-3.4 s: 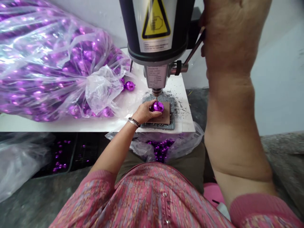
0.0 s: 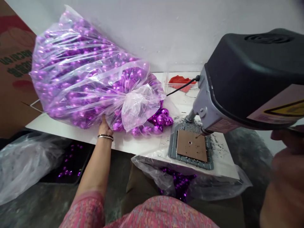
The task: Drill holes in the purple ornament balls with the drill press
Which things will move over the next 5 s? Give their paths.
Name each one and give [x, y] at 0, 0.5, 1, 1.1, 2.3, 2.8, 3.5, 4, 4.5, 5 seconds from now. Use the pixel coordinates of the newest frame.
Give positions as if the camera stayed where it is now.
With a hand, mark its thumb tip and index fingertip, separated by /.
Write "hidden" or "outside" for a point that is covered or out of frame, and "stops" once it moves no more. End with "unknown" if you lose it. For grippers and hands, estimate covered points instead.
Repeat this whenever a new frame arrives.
purple ornament ball: [169, 121] [169, 121] [170, 127] [172, 128] [186, 137] [191, 138] [194, 139] stops
drill press lever with red knob: hidden hidden [282, 130] [281, 129] [279, 101] [270, 101] [277, 103] [286, 129] [274, 130] [266, 133]

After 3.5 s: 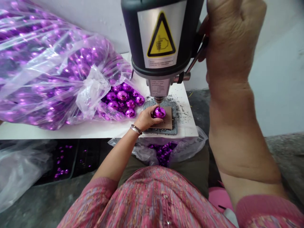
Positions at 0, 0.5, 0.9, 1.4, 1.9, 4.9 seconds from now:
drill press lever with red knob: [196, 58] [193, 79] [190, 84] [189, 88] [189, 89] hidden
left hand: [161, 120]/[160, 106] [162, 120]/[161, 110] [161, 120]/[161, 112] [162, 120]/[162, 110] [162, 120]/[162, 110] [83, 135]/[85, 132]
right hand: outside/[218, 14] [202, 75]/[210, 78] [199, 87]/[193, 91] [194, 98]/[192, 98] [194, 100]/[191, 99] unknown

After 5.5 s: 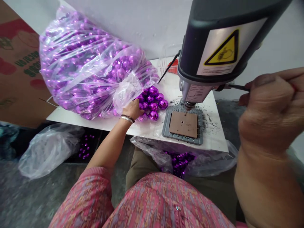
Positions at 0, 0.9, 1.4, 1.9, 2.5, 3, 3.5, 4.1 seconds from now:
purple ornament ball: hidden [176, 116] [179, 117] [184, 119] [185, 119] [185, 119] [185, 119] [181, 125]
drill press lever with red knob: [238, 87] [245, 64] [246, 66] [247, 67] [237, 94] [234, 97] [227, 99] [248, 69]
left hand: [142, 110]/[139, 101] [180, 117]/[175, 113] [183, 122]/[179, 112] [186, 126]/[183, 111] [186, 126]/[186, 112] [187, 126]/[186, 113] [187, 126]/[186, 113] [184, 134]/[183, 118]
right hand: [267, 78]/[250, 80] outside/[291, 21] unknown

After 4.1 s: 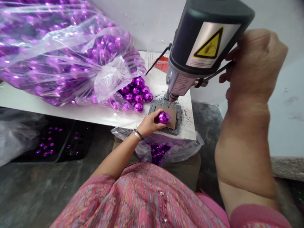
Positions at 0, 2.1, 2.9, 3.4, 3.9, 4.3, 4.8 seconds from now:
purple ornament ball: [138, 108] [160, 108] [166, 112] stops
drill press lever with red knob: [219, 72] hidden hidden [211, 89] [207, 93] [202, 96] [201, 95]
left hand: [165, 126]/[165, 112] [165, 110]/[160, 105] [167, 119]/[166, 106] stops

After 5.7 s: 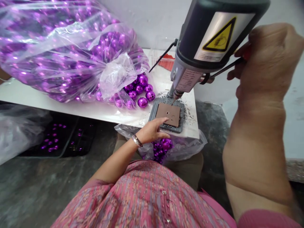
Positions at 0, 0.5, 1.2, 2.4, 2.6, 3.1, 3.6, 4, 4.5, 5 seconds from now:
purple ornament ball: [143, 103] [145, 102] [164, 107] [169, 110] [170, 110] [170, 110] [169, 109] [169, 136] hidden hidden
purple ornament ball: [150, 96] [150, 96] [150, 96] [150, 96] [150, 96] [150, 96] [150, 96] [150, 96] [150, 96] [157, 103]
drill press lever with red knob: [227, 68] [226, 69] [230, 67] [217, 86] [215, 87] [209, 91] [213, 89] [224, 75] [224, 76] [227, 73]
left hand: [166, 133]/[168, 119] [148, 106]/[144, 99] [167, 111]/[164, 104] [171, 117]/[170, 105] [170, 116]/[170, 105] [170, 116]/[170, 105] [170, 116]/[170, 104] [168, 144]/[174, 131] [154, 92]/[151, 93] [159, 101]/[158, 103]
right hand: [255, 29]/[241, 44] [266, 23]/[244, 43] [282, 11]/[268, 45] [224, 91]/[220, 95] [221, 95]/[214, 97] [202, 107]/[204, 100] [216, 98]/[212, 95] [254, 48]/[247, 65] [258, 55]/[242, 71] [261, 46]/[252, 65]

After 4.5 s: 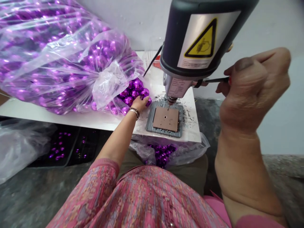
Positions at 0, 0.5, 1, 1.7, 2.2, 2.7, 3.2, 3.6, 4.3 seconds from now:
purple ornament ball: [147, 101] [154, 109] [161, 112] [167, 114] [167, 114] [167, 114] [166, 116] [169, 145] hidden
drill press lever with red knob: [218, 80] [221, 77] [222, 77] [214, 89] [209, 93] [201, 96] [218, 78] stops
left hand: [150, 97]/[148, 97] [155, 107]/[155, 108] [164, 118]/[161, 109] [169, 121]/[169, 112] [168, 121]/[168, 109] [168, 121]/[168, 113] [167, 123]/[166, 112] [169, 153]/[176, 133] [148, 97]/[146, 88]
right hand: [253, 57]/[237, 74] [255, 46]/[248, 67] [265, 34]/[255, 53] [222, 93]/[224, 97] [213, 105]/[207, 105] [194, 115]/[196, 109] [254, 42]/[240, 63] [261, 35]/[246, 59] [253, 55]/[229, 70]

